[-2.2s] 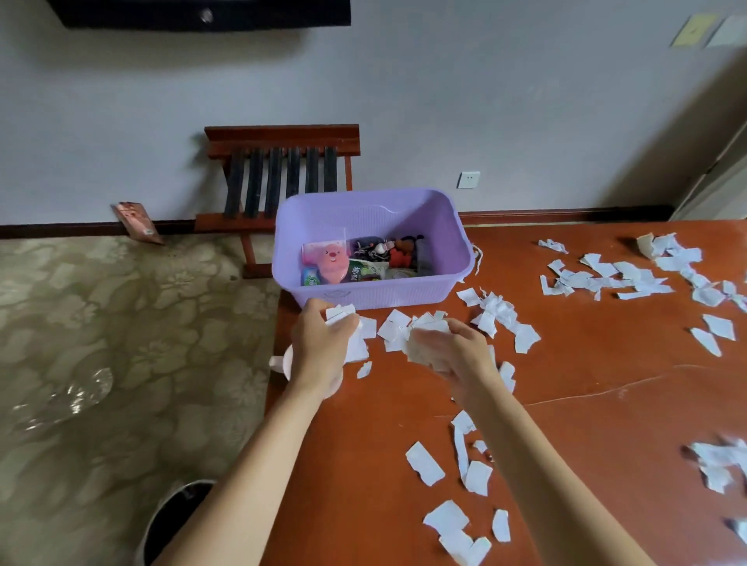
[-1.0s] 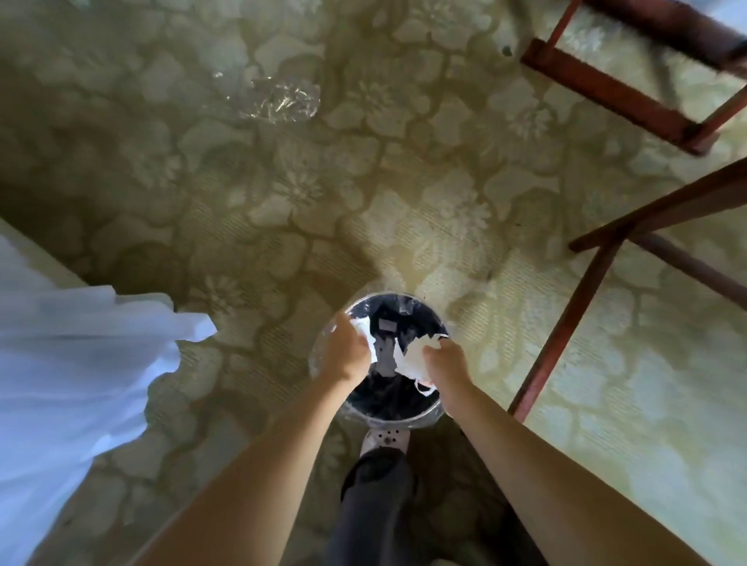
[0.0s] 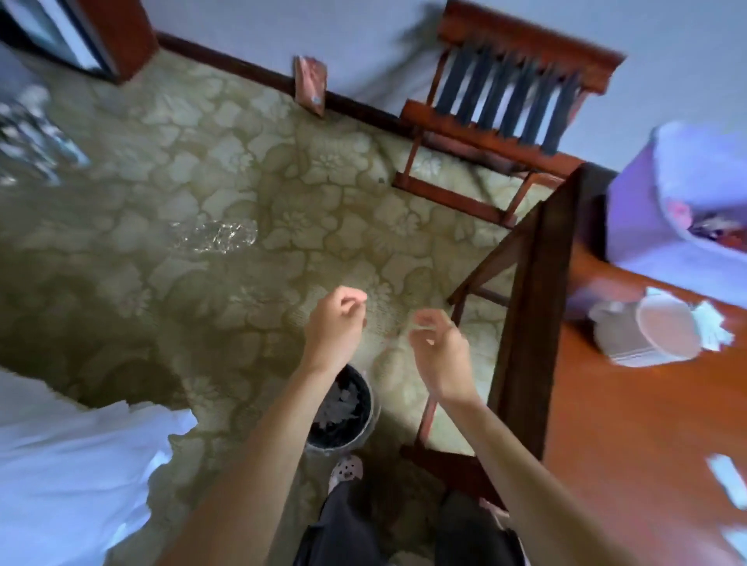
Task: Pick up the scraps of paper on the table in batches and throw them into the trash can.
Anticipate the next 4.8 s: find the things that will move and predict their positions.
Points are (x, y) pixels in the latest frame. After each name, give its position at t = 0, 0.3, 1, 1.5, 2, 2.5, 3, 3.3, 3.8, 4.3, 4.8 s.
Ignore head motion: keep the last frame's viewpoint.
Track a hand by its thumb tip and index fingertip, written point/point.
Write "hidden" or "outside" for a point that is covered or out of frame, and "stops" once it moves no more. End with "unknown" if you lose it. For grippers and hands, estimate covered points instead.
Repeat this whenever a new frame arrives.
small bunch of flat white paper scraps: (677, 308) (677, 308) (677, 308) (677, 308) (694, 311) (737, 333) outside outside outside outside outside
bunch of flat white paper scraps: (711, 326) (711, 326) (711, 326) (710, 334) outside outside outside outside outside outside outside
left hand: (358, 301)/(369, 297) (579, 300)/(621, 298) (741, 362)/(708, 326) (692, 348)/(681, 339) (700, 317)/(682, 314) (743, 343)/(726, 315) outside outside outside outside outside
right hand: (418, 331)/(412, 314) (664, 327)/(672, 317) outside (736, 336)/(721, 316) outside outside outside outside outside outside outside

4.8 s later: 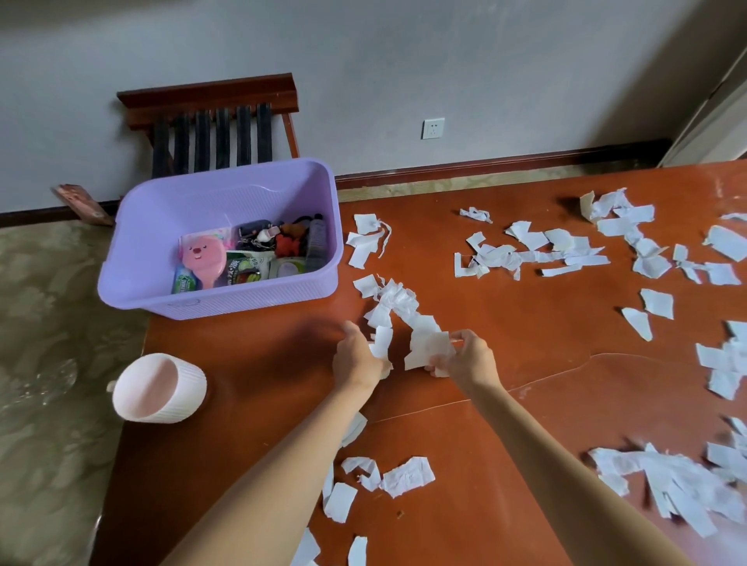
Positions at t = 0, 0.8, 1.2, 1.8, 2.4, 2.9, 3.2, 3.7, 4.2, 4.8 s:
small bunch of flat white paper scraps: (381, 344) (366, 339) (353, 340) (342, 338) outside outside (31, 522) hidden hidden hidden
bunch of flat white paper scraps: (428, 348) (411, 349) (406, 359) (428, 338) (86, 377) (17, 479) (79, 514) hidden hidden hidden
left hand: (389, 359)/(360, 332) (365, 340)/(356, 332) (349, 339)/(341, 334) (337, 332)/(332, 329) outside outside (22, 533)/(33, 539) (41, 559)/(30, 562) outside (209, 513)/(215, 513)
right hand: (432, 357)/(447, 337) (428, 352)/(422, 330) (424, 358)/(416, 330) (435, 345)/(434, 329) (116, 385)/(84, 391) (22, 482)/(36, 470) (94, 512)/(80, 515) (117, 512)/(103, 515) outside (281, 547)/(302, 504)

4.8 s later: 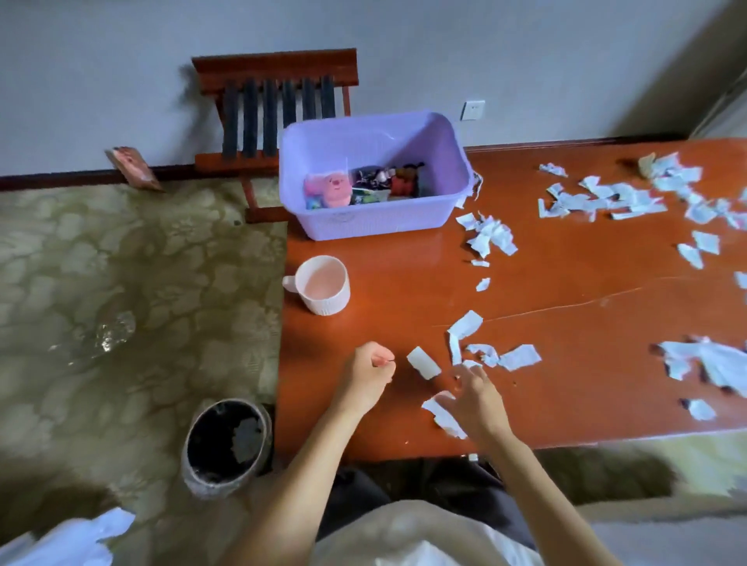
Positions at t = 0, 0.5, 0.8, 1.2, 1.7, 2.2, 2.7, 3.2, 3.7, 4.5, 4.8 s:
small bunch of white paper strips: (424, 363) (424, 363) (424, 363) (425, 364) (440, 342) (460, 332) (470, 321) (472, 314) (491, 381) (499, 286) (486, 276)
thick bunch of white paper scraps: (445, 414) (452, 427) (453, 376) (483, 360) (477, 340) (486, 356) (521, 328) (513, 349) (522, 347) (529, 288) (519, 275)
left hand: (387, 364)/(394, 363) (406, 379)/(410, 374) (408, 374)/(413, 369) (425, 369)/(419, 342) (454, 344)/(438, 333) (460, 350)/(449, 348) (479, 334)/(453, 303) (469, 314)/(461, 310) (489, 388)/(490, 361) (496, 285)/(489, 280) (479, 275)/(481, 273)
right hand: (436, 394)/(444, 370) (447, 419)/(442, 396) (460, 373)/(457, 370) (495, 371)/(479, 353) (490, 348)/(485, 347) (496, 357)/(489, 338) (529, 324)/(528, 317) (524, 351)/(520, 332) (530, 347)/(527, 349) (538, 289)/(543, 292) (529, 276)/(535, 279)

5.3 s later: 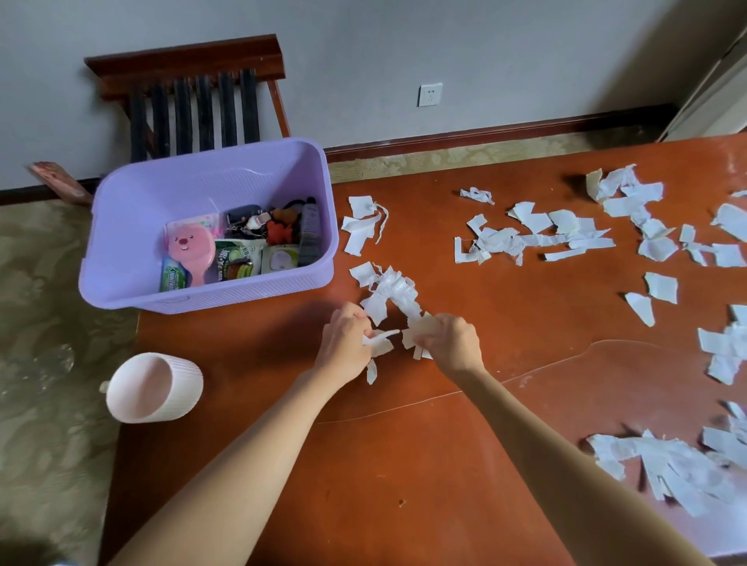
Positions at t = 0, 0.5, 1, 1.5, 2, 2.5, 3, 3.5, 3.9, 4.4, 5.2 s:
small bunch of white paper strips: (378, 343) (357, 330) (375, 368) (364, 365) (202, 446) outside (40, 509) hidden hidden hidden hidden
thick bunch of white paper scraps: (418, 335) (421, 345) (421, 359) (421, 365) (277, 448) (15, 523) (91, 495) hidden hidden hidden hidden
left hand: (366, 336)/(366, 333) (351, 331)/(344, 328) (366, 371)/(361, 368) (350, 367)/(350, 367) (204, 450)/(188, 455) outside (30, 525)/(39, 523) (91, 540)/(98, 525) outside/(1, 492) outside (374, 321)/(357, 294)
right hand: (419, 336)/(435, 342) (421, 346)/(432, 348) (420, 362)/(429, 363) (421, 368)/(429, 370) (266, 442)/(271, 440) outside/(15, 515) (84, 490)/(99, 469) (144, 499)/(146, 502) (38, 476)/(31, 493) (79, 444)/(43, 457) (409, 300)/(414, 268)

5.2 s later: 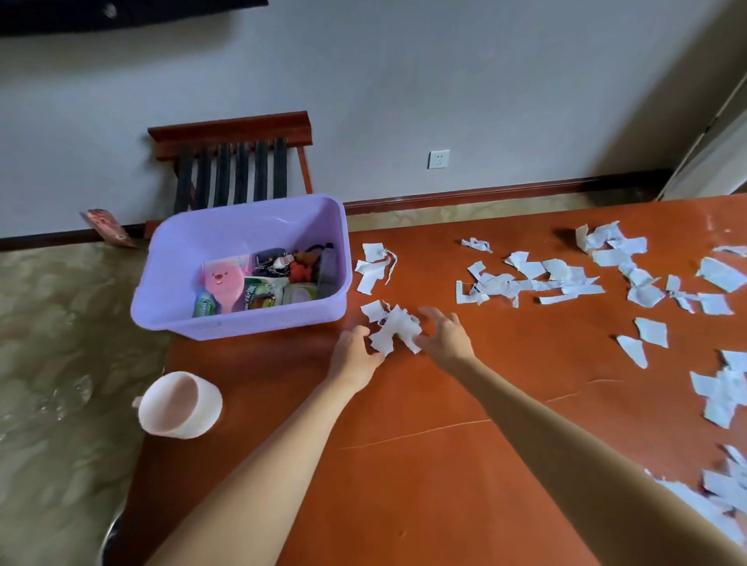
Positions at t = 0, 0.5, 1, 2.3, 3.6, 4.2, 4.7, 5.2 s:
bunch of crumpled white paper scraps: (397, 329) (387, 333) (437, 313) (441, 281) (403, 398) outside outside (142, 558)
white paper scraps with a thin twisted strip: (375, 266) (375, 266) (375, 266) (395, 251) (363, 376) outside outside outside
left hand: (381, 352)/(367, 327) (357, 336)/(359, 314) (384, 318)/(380, 291) (393, 260)/(383, 248) (361, 372)/(349, 378) outside outside outside
right hand: (414, 335)/(419, 307) (382, 336)/(389, 318) (433, 314)/(442, 309) (439, 277)/(442, 275) (409, 390)/(403, 401) outside outside (130, 553)/(140, 550)

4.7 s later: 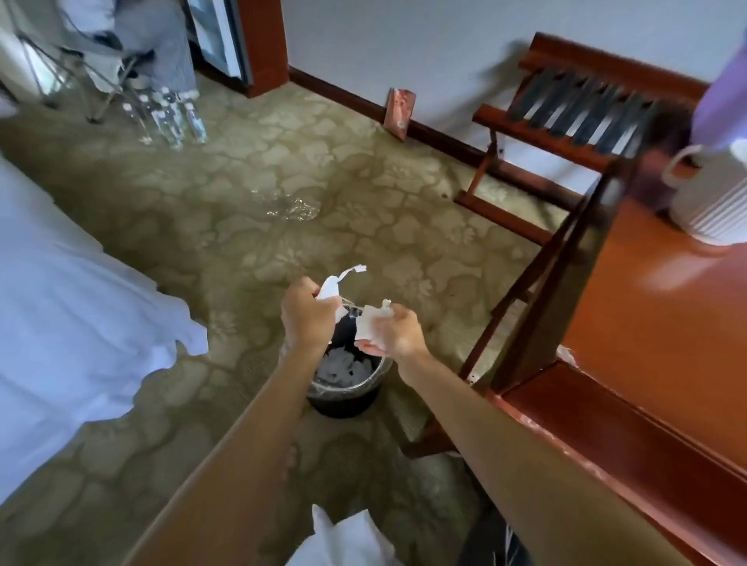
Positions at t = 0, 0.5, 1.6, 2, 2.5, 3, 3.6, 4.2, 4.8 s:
bunch of crumpled white paper scraps: (372, 323) (356, 350) hidden hidden hidden hidden hidden hidden hidden
white paper scraps with a thin twisted strip: (334, 288) (321, 338) hidden hidden hidden hidden hidden hidden hidden
left hand: (332, 293)/(321, 299) (318, 324)/(308, 325) (683, 279)/outside outside outside unknown
right hand: (372, 321)/(370, 310) (356, 337)/(355, 344) outside outside outside outside outside outside unknown

